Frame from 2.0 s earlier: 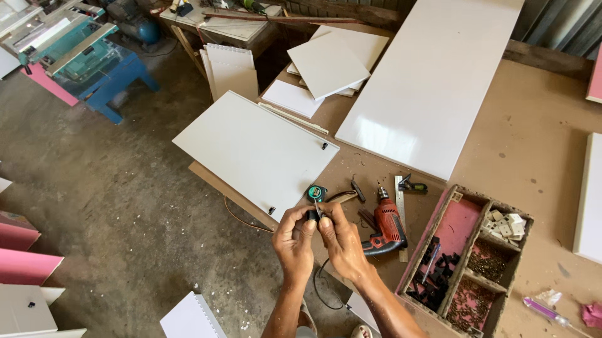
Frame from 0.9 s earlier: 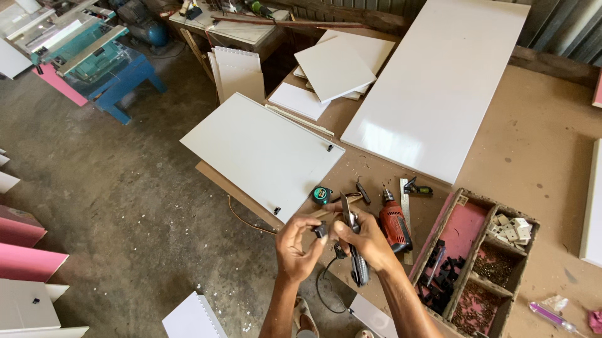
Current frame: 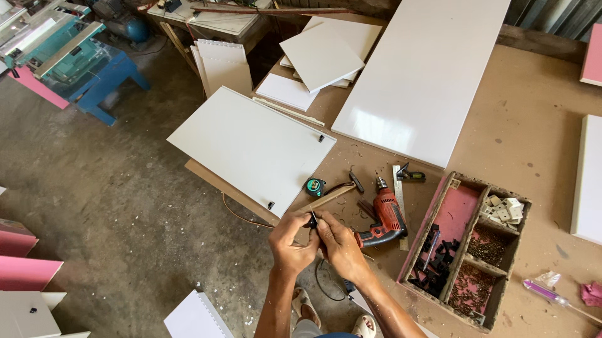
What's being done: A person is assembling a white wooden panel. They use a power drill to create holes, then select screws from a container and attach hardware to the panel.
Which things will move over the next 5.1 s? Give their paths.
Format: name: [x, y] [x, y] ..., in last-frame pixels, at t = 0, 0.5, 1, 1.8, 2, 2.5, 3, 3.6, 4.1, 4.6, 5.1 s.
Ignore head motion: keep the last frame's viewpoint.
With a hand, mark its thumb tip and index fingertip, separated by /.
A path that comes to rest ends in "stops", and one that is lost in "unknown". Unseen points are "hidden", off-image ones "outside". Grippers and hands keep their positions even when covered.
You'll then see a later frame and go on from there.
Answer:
utility knife: [318, 227] [338, 254] [340, 242] [326, 252] [319, 253] [319, 256] [306, 236] [310, 239] [307, 231] [301, 231] [300, 229]
small black plastic bracket: [309, 222] [320, 229] [311, 223] [296, 214] [295, 213] [292, 214] [293, 215] [293, 214] [296, 217] [291, 215] [291, 221]
left hand: [314, 230]/[312, 223] [322, 237]/[322, 227] [318, 233]/[318, 215] [296, 222]/[299, 216] [293, 219]/[295, 213] [290, 222]/[292, 214] [290, 222]/[293, 215] [290, 222]/[293, 214] [294, 224]/[298, 217] [288, 224]/[292, 216] [289, 229]/[294, 220]
right hand: [319, 225]/[307, 222] [330, 222]/[323, 233] [319, 225]/[323, 231] [324, 228]/[308, 205] [311, 229]/[298, 205] [309, 235]/[298, 209] [306, 236]/[299, 210] [309, 232]/[299, 208] [308, 233]/[296, 212] [303, 238]/[294, 210] [302, 239]/[294, 218]

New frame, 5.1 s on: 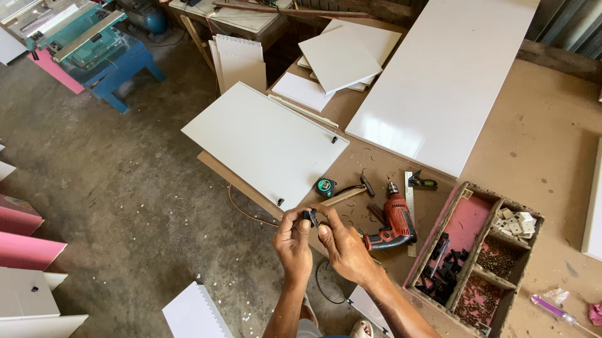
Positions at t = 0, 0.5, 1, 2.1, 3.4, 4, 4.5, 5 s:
utility knife: [317, 224] [318, 223] [323, 221] [351, 248] [349, 263] [379, 247] [355, 205] [339, 201]
small black plastic bracket: [308, 216] [310, 217] [316, 220] [310, 211] [329, 224] [292, 228] [274, 209] [297, 172]
left hand: [305, 224]/[310, 216] [308, 225]/[311, 217] [315, 228]/[319, 218] [314, 225]/[308, 215] [330, 231]/[333, 230] [295, 235]/[296, 225] [272, 213]/[279, 206] [302, 174]/[299, 171]
right hand: [319, 234]/[311, 214] [323, 233]/[315, 219] [330, 230]/[326, 230] [349, 211]/[326, 223] [338, 228]/[328, 229] [386, 224]/[389, 223] [357, 199]/[374, 198] [347, 206]/[364, 211]

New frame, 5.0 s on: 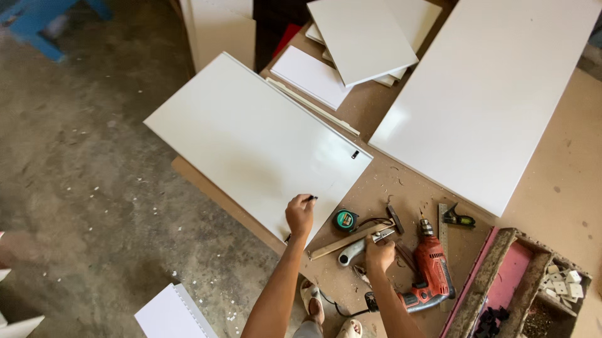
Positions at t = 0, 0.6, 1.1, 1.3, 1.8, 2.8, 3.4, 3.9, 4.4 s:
small black plastic bracket: [309, 198] [330, 186] stops
red corded power drill: [433, 266] [432, 272] [430, 271] [436, 268] [455, 234] [361, 168] [359, 170] [347, 170] [348, 166]
left hand: [316, 201]/[313, 197] [332, 192]/[328, 182] [327, 186]/[326, 186] [329, 187]/[330, 185] [332, 192]/[325, 183] [333, 190]/[329, 190] [332, 190]/[329, 190] stops
right hand: [367, 240]/[386, 245] [419, 298]/[435, 311] [440, 293]/[424, 287] [444, 295]/[428, 287] [449, 267]/[463, 237] [372, 193]/[370, 157] [371, 193]/[369, 159] [356, 188]/[357, 160] [358, 184]/[357, 156]

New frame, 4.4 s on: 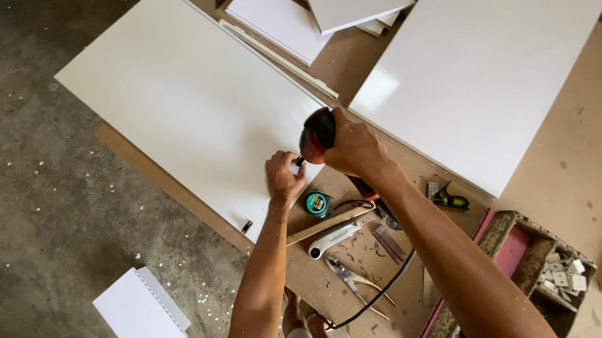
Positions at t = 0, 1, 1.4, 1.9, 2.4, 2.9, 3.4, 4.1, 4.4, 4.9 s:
right hand: [330, 160]/[331, 122] [335, 165]/[329, 124] [329, 172]/[317, 129] [337, 172]/[324, 133] [334, 172]/[325, 129] [338, 173]/[330, 129] [337, 169]/[327, 128] [336, 173]/[326, 132] [333, 171]/[329, 129] [337, 161]/[333, 120]

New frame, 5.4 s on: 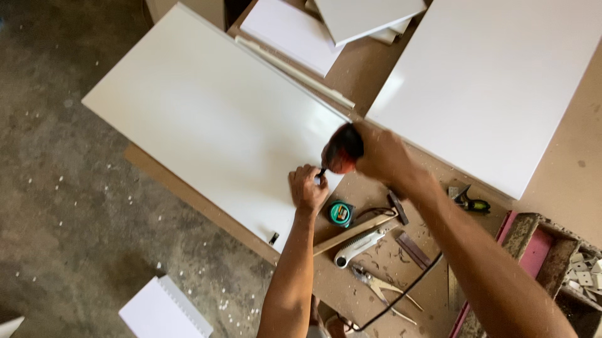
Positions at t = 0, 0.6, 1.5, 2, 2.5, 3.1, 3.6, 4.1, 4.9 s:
red corded power drill: [344, 149] [586, 252] outside outside outside outside [461, 324] [398, 213] [359, 178]
small screw: hidden hidden hidden hidden [585, 311] [524, 274] [385, 247] [329, 175] hidden
left hand: [323, 179]/[322, 177] [325, 182]/[325, 169] [533, 297]/[532, 300] [518, 303]/[523, 295] [580, 316]/[586, 318] [516, 281]/[519, 273] [383, 248]/[386, 243] [328, 177]/[333, 180] [353, 328]/outside
right hand: [365, 171]/[355, 133] outside outside outside unknown

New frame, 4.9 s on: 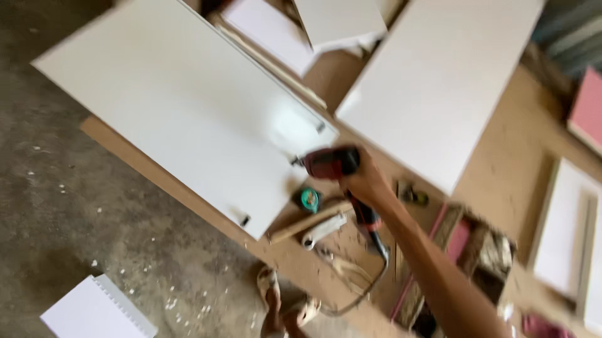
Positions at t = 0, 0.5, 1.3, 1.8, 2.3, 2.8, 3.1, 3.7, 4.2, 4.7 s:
red corded power drill: [333, 163] [325, 157] [306, 141] [307, 142] [307, 144] [306, 145] [305, 144] [305, 146] [307, 142] [374, 129]
right hand: [337, 197]/[341, 156] [330, 192]/[337, 151] [319, 171]/[313, 131] [324, 171]/[315, 136] [327, 171]/[317, 137] [325, 170]/[315, 136] [324, 171]/[315, 136] [324, 174]/[315, 138] [322, 165]/[316, 132] [375, 166]/[394, 140]

